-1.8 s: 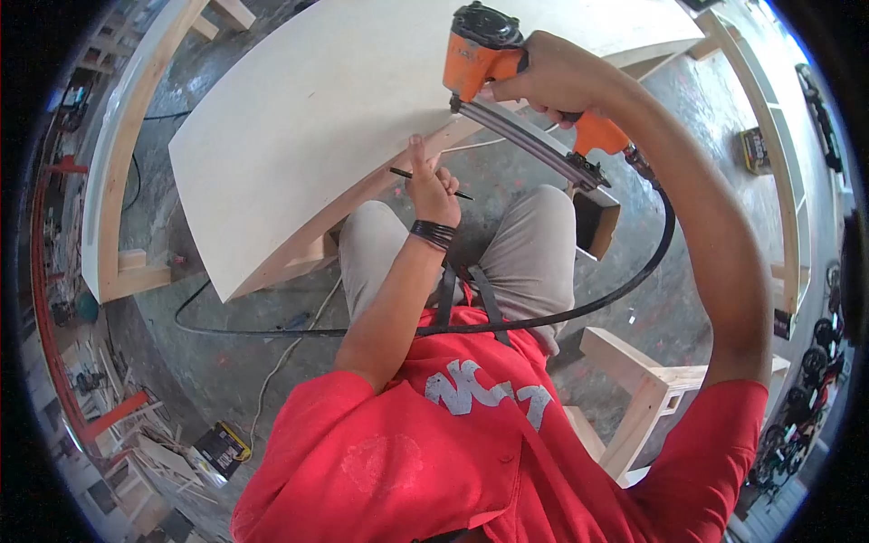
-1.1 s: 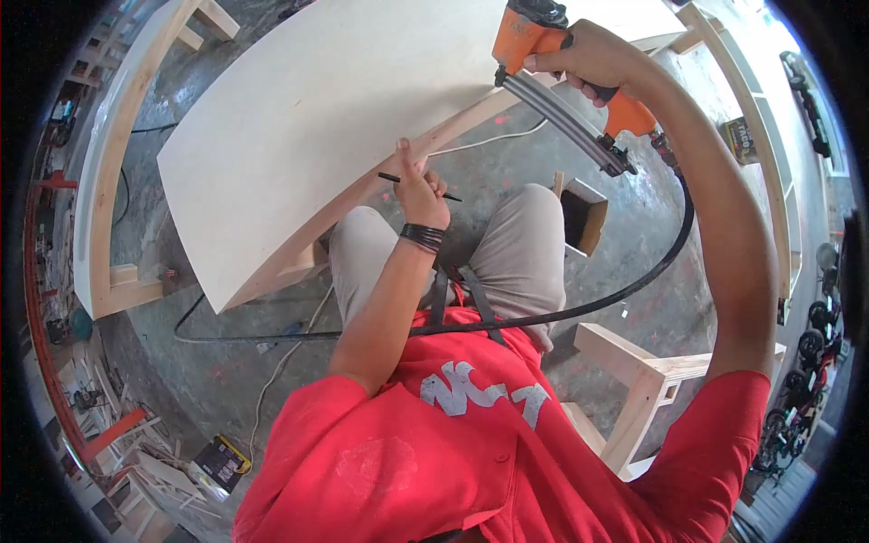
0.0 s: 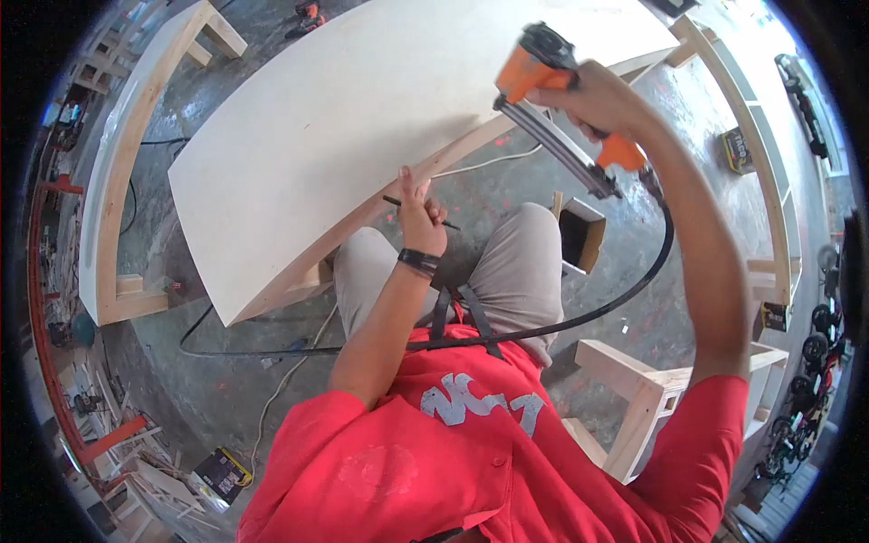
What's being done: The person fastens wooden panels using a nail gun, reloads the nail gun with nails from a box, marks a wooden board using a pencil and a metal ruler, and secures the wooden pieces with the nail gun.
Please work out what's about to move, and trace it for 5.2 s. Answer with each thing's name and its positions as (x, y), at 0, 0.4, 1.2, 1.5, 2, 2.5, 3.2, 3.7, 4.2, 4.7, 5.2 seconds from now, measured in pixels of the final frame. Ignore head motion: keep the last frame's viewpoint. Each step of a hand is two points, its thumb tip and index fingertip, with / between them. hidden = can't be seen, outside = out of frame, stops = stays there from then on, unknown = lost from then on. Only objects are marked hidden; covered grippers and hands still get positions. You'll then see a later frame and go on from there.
orange pneumatic nail gun: (554, 98) (625, 215) (667, 233) (702, 243) (737, 192) (654, 72) (580, 62) (576, 63) (576, 60) (619, 47) (613, 53)
black pencil: (421, 212) (355, 280) (310, 289) (293, 293) (296, 294) (345, 274) (483, 169) stops
left hand: (398, 173)/(414, 171) (322, 249)/(347, 247) (251, 282)/(279, 276) (251, 279)/(282, 278) (246, 284)/(279, 280) (287, 280)/(314, 255) (459, 131)/(469, 146) (459, 131)/(471, 148) (457, 131)/(469, 142) stops
right hand: (537, 101)/(574, 117) (618, 204)/(629, 217) (659, 219)/(667, 241) (699, 227)/(704, 252) (736, 183)/(743, 212) (652, 72)/(657, 76) (582, 73)/(596, 72) (577, 74)/(588, 70) (579, 70)/(587, 65) (617, 51)/(631, 58) (610, 58)/(624, 63)

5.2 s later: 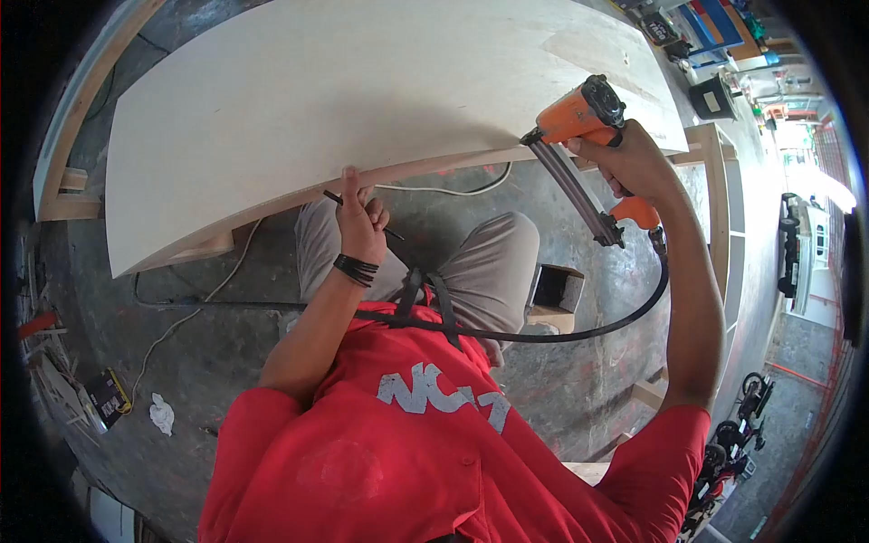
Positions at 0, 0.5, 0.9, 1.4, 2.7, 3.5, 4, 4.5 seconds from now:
orange pneumatic nail gun: (581, 138) (582, 138) (633, 141) (630, 144) (657, 154) (658, 151) (689, 157) (683, 153)
black pencil: (364, 216) (360, 217) (357, 216) (357, 216) (351, 217) (348, 219) stops
left hand: (345, 168)/(369, 174) (341, 169)/(363, 177) (341, 169)/(362, 170) (343, 166)/(365, 180) (337, 168)/(368, 183) (332, 171)/(365, 182) (323, 177)/(360, 180) (325, 176)/(351, 201)
right hand: (571, 144)/(590, 155) (574, 145)/(589, 157) (626, 139)/(648, 170) (620, 146)/(637, 167) (650, 144)/(661, 172) (650, 147)/(664, 171) (682, 149)/(693, 173) (679, 145)/(687, 165)

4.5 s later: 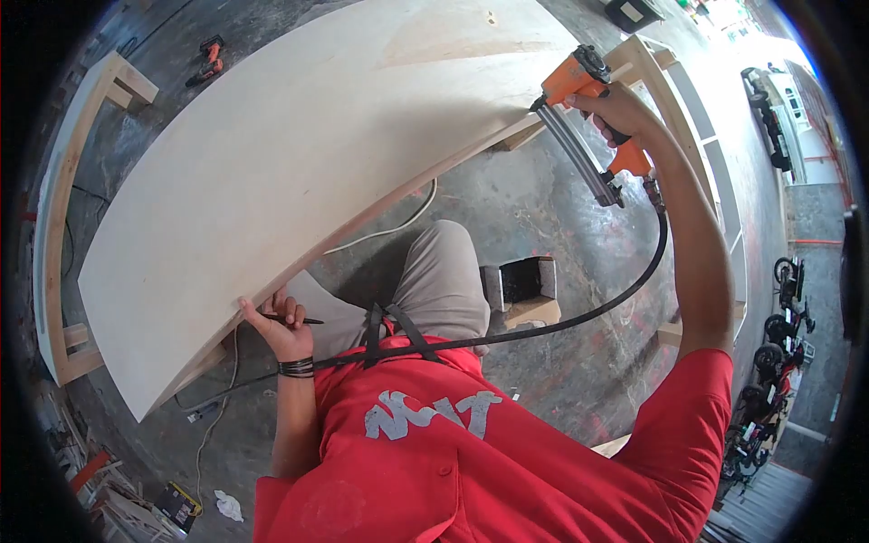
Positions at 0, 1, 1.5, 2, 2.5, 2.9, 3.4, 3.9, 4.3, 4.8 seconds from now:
orange pneumatic nail gun: (578, 102) (675, 176) (637, 235) (468, 239) (246, 103) hidden hidden hidden hidden hidden
black pencil: (282, 318) (332, 313) (282, 199) (281, 123) stops
left hand: (240, 300)/(272, 306) (311, 291)/(336, 294) (298, 203)/(288, 183) (418, 311)/(390, 276) (204, 342)/(166, 314) unknown
right hand: (568, 97)/(591, 113) (681, 167)/(673, 179) (676, 229)/(653, 228) (535, 189)/(505, 215) outside/(346, 72) unknown

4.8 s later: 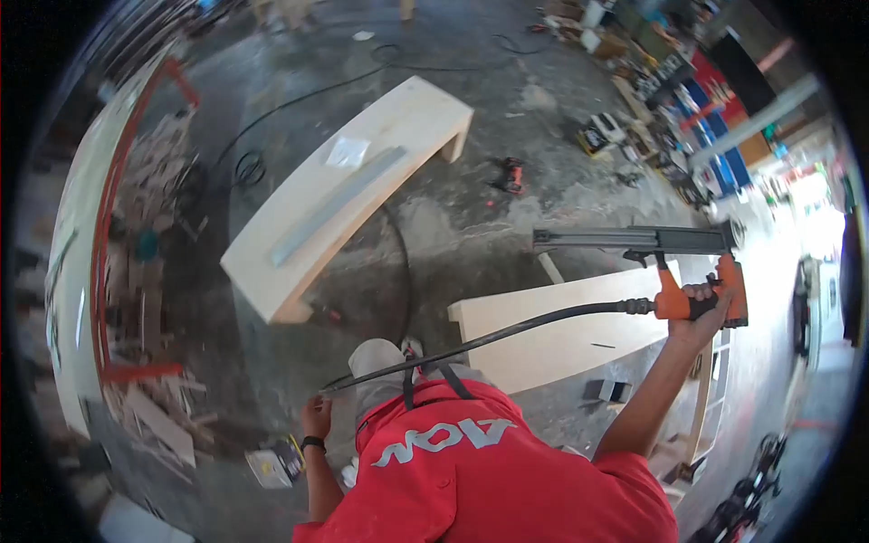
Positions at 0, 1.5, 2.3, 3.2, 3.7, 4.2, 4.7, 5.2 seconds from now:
orange pneumatic nail gun: (699, 269) (701, 195) (704, 181) (689, 167) (688, 169) (688, 167) (714, 164) (710, 151)
silver strip of nails: hidden hidden hidden hidden hidden (660, 144) (702, 143) hidden
left hand: (332, 402)/(323, 397) (542, 122)/(541, 124) (644, 105)/(642, 105) (652, 146)/(650, 145) (647, 149)/(645, 147) (659, 142)/(659, 140) (700, 139)/(700, 141) (713, 146)/(710, 146)
right hand: (737, 290)/(716, 291) (714, 202)/(707, 199) (713, 188)/(709, 184) (697, 174)/(692, 170) (695, 174)/(690, 172) (695, 174)/(690, 170) (718, 168)/(713, 165) (714, 154)/(709, 153)

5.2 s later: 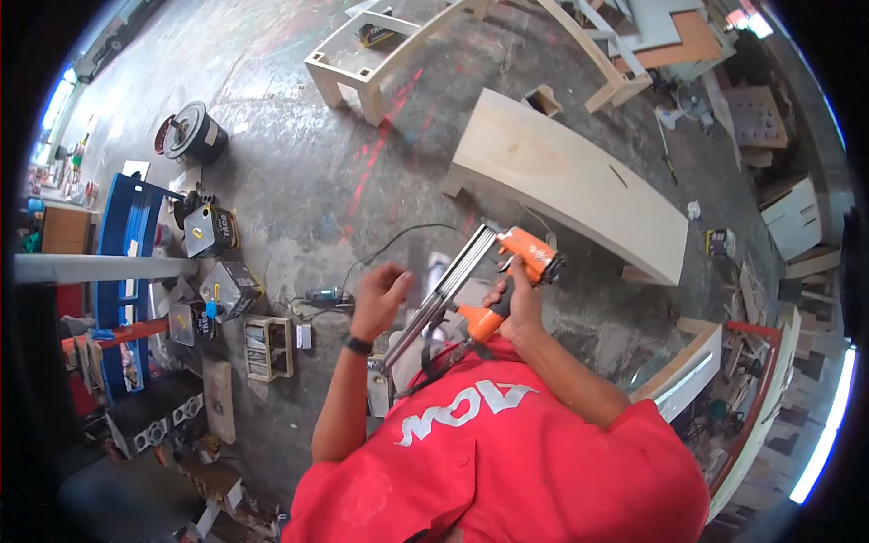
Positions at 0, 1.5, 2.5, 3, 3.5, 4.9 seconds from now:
orange pneumatic nail gun: (502, 271) (749, 350) (780, 282) (781, 210) (764, 143) (667, 44)
silver strip of nails: hidden (748, 337) (778, 271) hidden hidden hidden
left hand: (409, 277)/(409, 282) (747, 333)/(747, 330) (767, 270)/(764, 273) (769, 212)/(765, 215) (764, 145)/(762, 143) (693, 64)/(690, 67)
right hand: (519, 256)/(507, 268) (753, 356)/(747, 351) (784, 284)/(780, 282) (784, 207)/(781, 210) (767, 138)/(765, 142) (663, 32)/(665, 40)

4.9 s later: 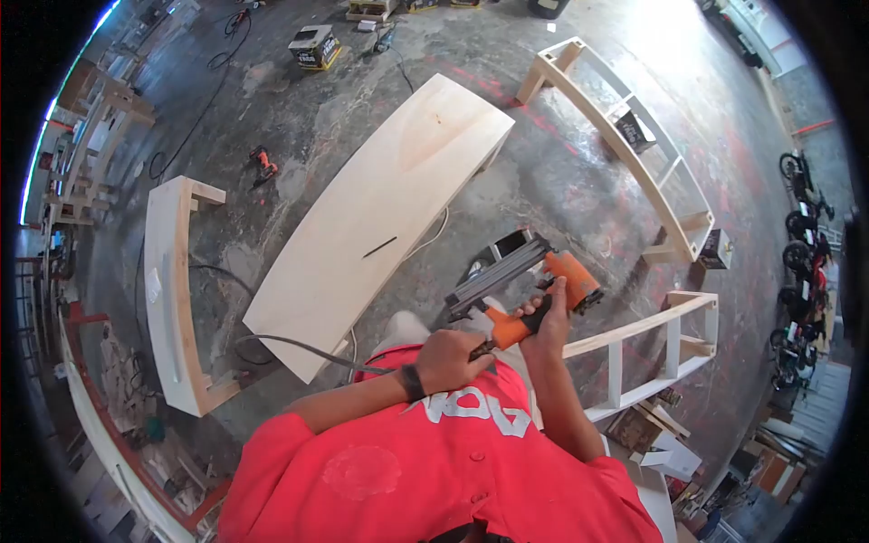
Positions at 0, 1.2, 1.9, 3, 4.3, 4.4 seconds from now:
orange pneumatic nail gun: (538, 285) (497, 175) (483, 169) (494, 155) (507, 147) (507, 146)
left hand: (491, 359)/(484, 349) (346, 183)/(328, 181) (346, 184)/(328, 182) unknown
right hand: (568, 277)/(550, 285) (492, 174)/(502, 178) (479, 169)/(488, 171) (489, 153)/(499, 157) (502, 143)/(511, 149) (502, 144)/(511, 149)

